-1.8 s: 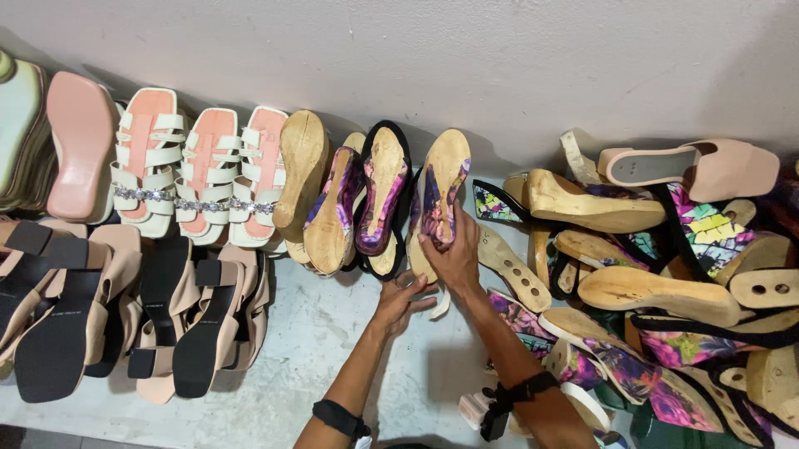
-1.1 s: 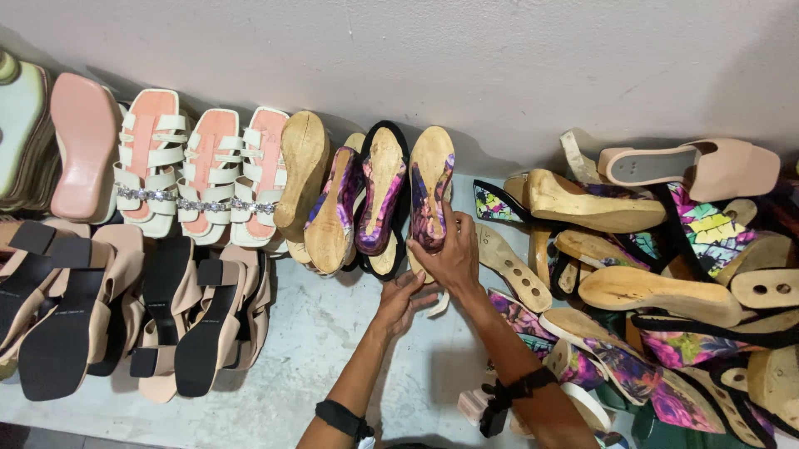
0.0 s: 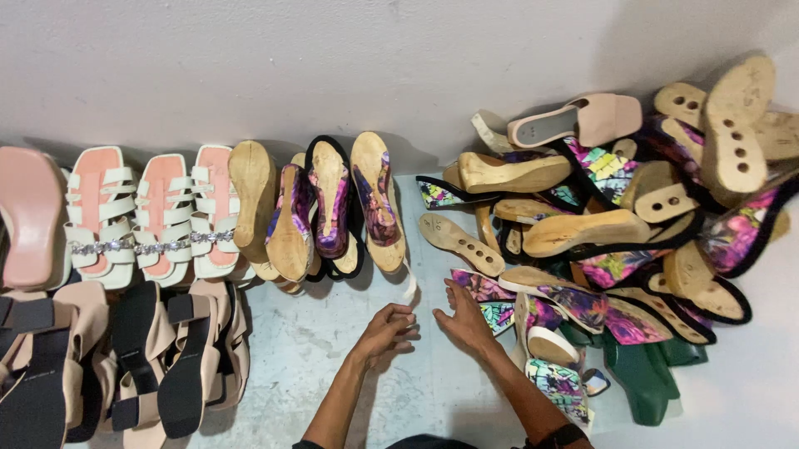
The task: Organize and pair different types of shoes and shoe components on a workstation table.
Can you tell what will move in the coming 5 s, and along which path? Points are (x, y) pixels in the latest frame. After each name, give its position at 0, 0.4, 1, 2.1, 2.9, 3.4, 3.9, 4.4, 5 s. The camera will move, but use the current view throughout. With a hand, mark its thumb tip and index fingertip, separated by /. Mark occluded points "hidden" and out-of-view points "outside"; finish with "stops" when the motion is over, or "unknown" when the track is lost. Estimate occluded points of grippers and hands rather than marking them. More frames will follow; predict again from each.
white-edged wedge sole with holes: (461, 244) (461, 244) (461, 244) (432, 286) (423, 290) (405, 312) (397, 327) (415, 323) (419, 303)
black-edged mosaic wedge sole: (447, 193) (447, 193) (447, 193) (447, 193) (443, 231) (450, 261) (461, 313) (437, 381) (423, 380)
left hand: (411, 317)/(411, 312) (448, 311)/(441, 318) (471, 294)/(467, 302) (457, 294)/(442, 270) (450, 302)/(427, 264) (426, 337)/(414, 309) (406, 355)/(407, 333) (388, 351)/(423, 349) (414, 369)/(427, 340)
right hand: (435, 314)/(448, 279) (482, 306)/(497, 278) (500, 272)/(516, 242) (458, 220)/(467, 221) (464, 223)/(465, 229) (472, 251)/(465, 260) (478, 303)/(469, 308) (471, 407)/(441, 375) (475, 367)/(484, 332)

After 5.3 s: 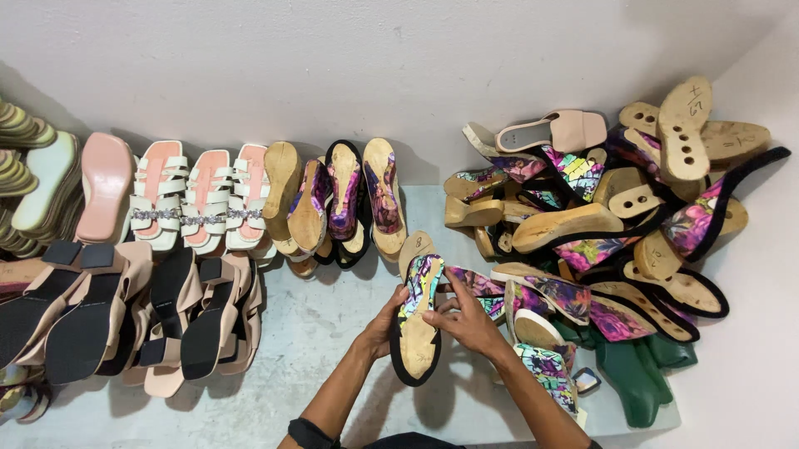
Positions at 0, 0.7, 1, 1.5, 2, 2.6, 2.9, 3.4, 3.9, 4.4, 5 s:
white-edged wedge sole with holes: (416, 253) (432, 248) (440, 253) (439, 220) (422, 187) stops
black-edged mosaic wedge sole: (418, 321) (440, 324) (456, 314) (444, 262) (427, 218) (425, 214) stops
left hand: (406, 289)/(422, 287) (423, 287)/(453, 296) (434, 289)/(437, 293) (439, 282)/(421, 276) (430, 245)/(430, 247) (427, 240)/(429, 243) (426, 240)/(426, 243) (410, 243)/(401, 244) (408, 235)/(393, 233) (438, 270)/(425, 274) (458, 264)/(457, 271)
right hand: (425, 316)/(446, 269) (445, 316)/(459, 271) (464, 302)/(467, 277) (449, 256)/(445, 250) (430, 214)/(430, 210) (427, 209)/(430, 211) (433, 204)/(441, 202) (384, 199)/(398, 174) (378, 214)/(403, 172) (440, 222)/(450, 194) (495, 211)/(501, 198)

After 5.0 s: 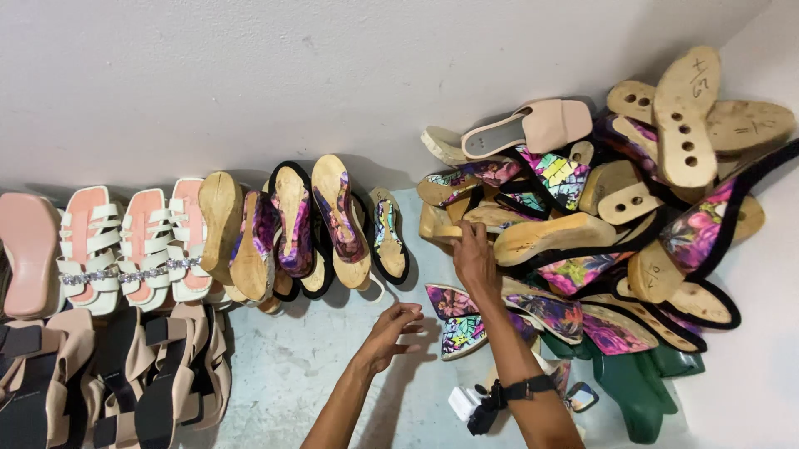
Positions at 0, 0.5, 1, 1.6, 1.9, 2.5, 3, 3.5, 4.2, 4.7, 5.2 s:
plain wooden heeled sole: (449, 227) (408, 252) (400, 267) (392, 265) (392, 269) (394, 301) (388, 320) (373, 325) (379, 383) (391, 357) (403, 363)
white-edged pink floral wedge sole: (472, 162) (472, 162) (472, 162) (469, 158) (466, 185) (468, 247) (452, 302) (366, 387) (386, 404) (408, 367) (414, 342)
left hand: (415, 310)/(420, 311) (423, 278)/(422, 265) (404, 289)/(403, 270) (401, 272)/(391, 255) (398, 276)/(392, 256) (373, 312)/(397, 310) (365, 350)/(391, 341) (348, 369)/(375, 353) (357, 415)/(387, 384) (387, 413)/(384, 357) (403, 386)/(386, 333)
right hand: (452, 242)/(459, 225) (438, 335)/(442, 315) (448, 230)/(446, 228) (461, 159)/(448, 161) (473, 185)/(458, 185) (462, 282)/(458, 270) (459, 316)/(467, 294) (406, 404)/(394, 378) (409, 383)/(381, 382) (412, 377)/(439, 311) (392, 357)/(441, 301)

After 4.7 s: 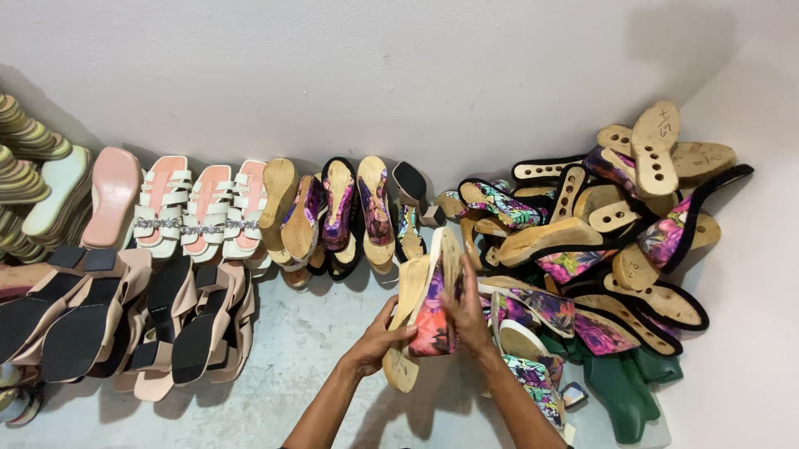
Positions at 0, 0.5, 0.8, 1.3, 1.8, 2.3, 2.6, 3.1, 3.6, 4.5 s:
plain wooden heeled sole: (406, 324) (417, 326) (413, 325) (399, 312) (393, 310) (401, 334) (409, 346) (379, 375) (275, 434) (292, 389)
white-edged pink floral wedge sole: (436, 297) (440, 282) (418, 270) (404, 279) (397, 280) (397, 293) (406, 299) (374, 320) (254, 373) (288, 329)
blush pink mule sandal: (415, 191) (415, 191) (415, 191) (415, 191) (416, 191) (486, 180) (544, 244) (441, 326) (330, 358) (299, 357)
left hand: (415, 327)/(412, 296) (428, 315)/(414, 282) (419, 303)/(406, 287) (398, 308)/(399, 289) (388, 306)/(390, 294) (386, 323)/(393, 311) (394, 326)/(400, 314) (369, 349)/(379, 331) (260, 402)/(275, 369) (299, 355)/(299, 330)
right hand: (440, 297)/(465, 254) (421, 291)/(465, 253) (420, 274)/(438, 246) (413, 202)/(430, 182) (406, 190)/(430, 158) (465, 177)/(513, 151) (535, 245)/(575, 218) (429, 345)/(449, 293) (302, 369)/(322, 319) (324, 339)/(314, 330)

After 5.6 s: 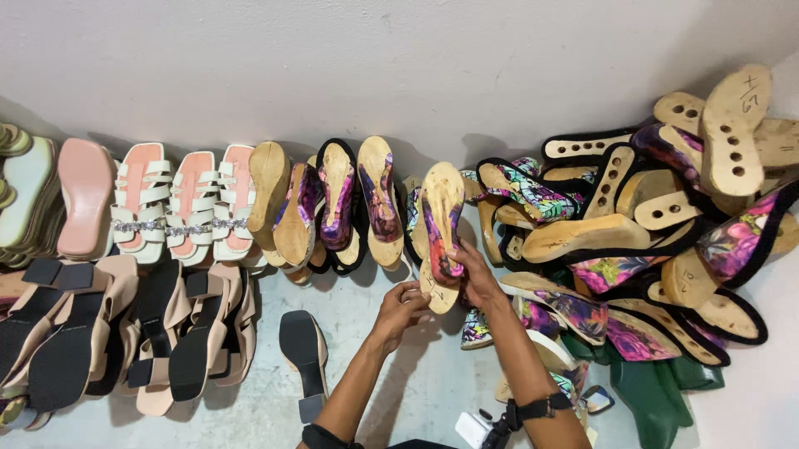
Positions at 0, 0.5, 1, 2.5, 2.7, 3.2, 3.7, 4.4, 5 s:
plain wooden heeled sole: (438, 274) (425, 238) (424, 239) (416, 241) stops
white-edged pink floral wedge sole: (442, 222) (425, 196) (422, 194) (421, 188) (418, 186) (420, 188) (406, 187) stops
blush pink mule sandal: (305, 362) (305, 362) (305, 362) (305, 362) (305, 362) (305, 362) (305, 362) (295, 358) (260, 414)
left hand: (427, 296)/(423, 286) (422, 263)/(423, 264) (421, 260)/(423, 259) (418, 265)/(414, 264) (418, 264)/(413, 264) (419, 264)/(415, 264) (384, 315)/(381, 315) (304, 407)/(274, 374) outside
right hand: (452, 252)/(447, 239) (435, 213)/(429, 207) (429, 209)/(427, 206) (415, 235)/(439, 202) (417, 228)/(433, 205) (415, 238)/(438, 203) (410, 290)/(424, 265) (335, 400)/(339, 372) outside/(250, 400)

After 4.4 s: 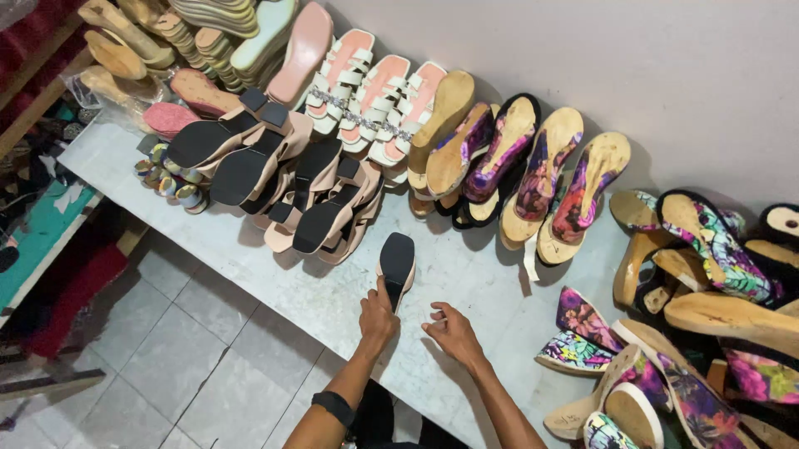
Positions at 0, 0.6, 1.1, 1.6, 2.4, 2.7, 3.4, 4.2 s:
blush pink mule sandal: (395, 274) (347, 302) (287, 233) (276, 190) (232, 192) (230, 168) (255, 185) (259, 165)
left hand: (390, 317)/(380, 277) (291, 330)/(322, 301) (255, 282)/(265, 249) (238, 222)/(253, 196) (181, 131)/(220, 140) (167, 165)/(158, 145) (233, 214)/(249, 190) (243, 213)/(259, 214)
right hand: (423, 326)/(433, 307) (335, 309)/(364, 284) (285, 247)/(307, 224) (294, 206)/(306, 183) (226, 217)/(251, 179) (216, 203)/(260, 168) (244, 227)/(272, 193) (266, 203)/(288, 178)

